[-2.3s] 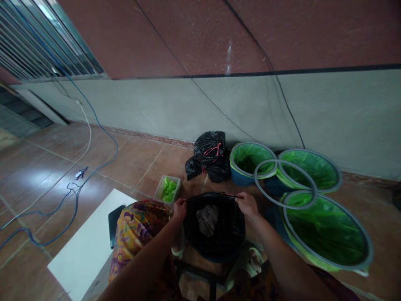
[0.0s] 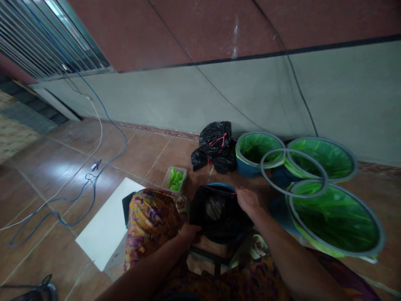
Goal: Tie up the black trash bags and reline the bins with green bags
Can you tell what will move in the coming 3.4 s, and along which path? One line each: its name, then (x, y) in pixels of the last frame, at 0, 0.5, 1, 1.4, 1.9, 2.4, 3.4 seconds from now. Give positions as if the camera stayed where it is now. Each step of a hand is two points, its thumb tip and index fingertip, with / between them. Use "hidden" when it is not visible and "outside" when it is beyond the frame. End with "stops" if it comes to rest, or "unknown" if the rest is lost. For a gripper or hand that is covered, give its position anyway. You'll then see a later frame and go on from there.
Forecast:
left hand: (204, 227)/(199, 226) (191, 225)/(189, 228) (198, 219)/(198, 220) (202, 217)/(201, 220) (211, 205)/(209, 208) (219, 195)/(222, 189) (213, 195)/(215, 200)
right hand: (239, 193)/(235, 195) (246, 189)/(244, 192) (233, 181)/(231, 184) (232, 181)/(230, 184) (223, 192)/(224, 193) (216, 195)/(219, 204) (233, 209)/(237, 212)

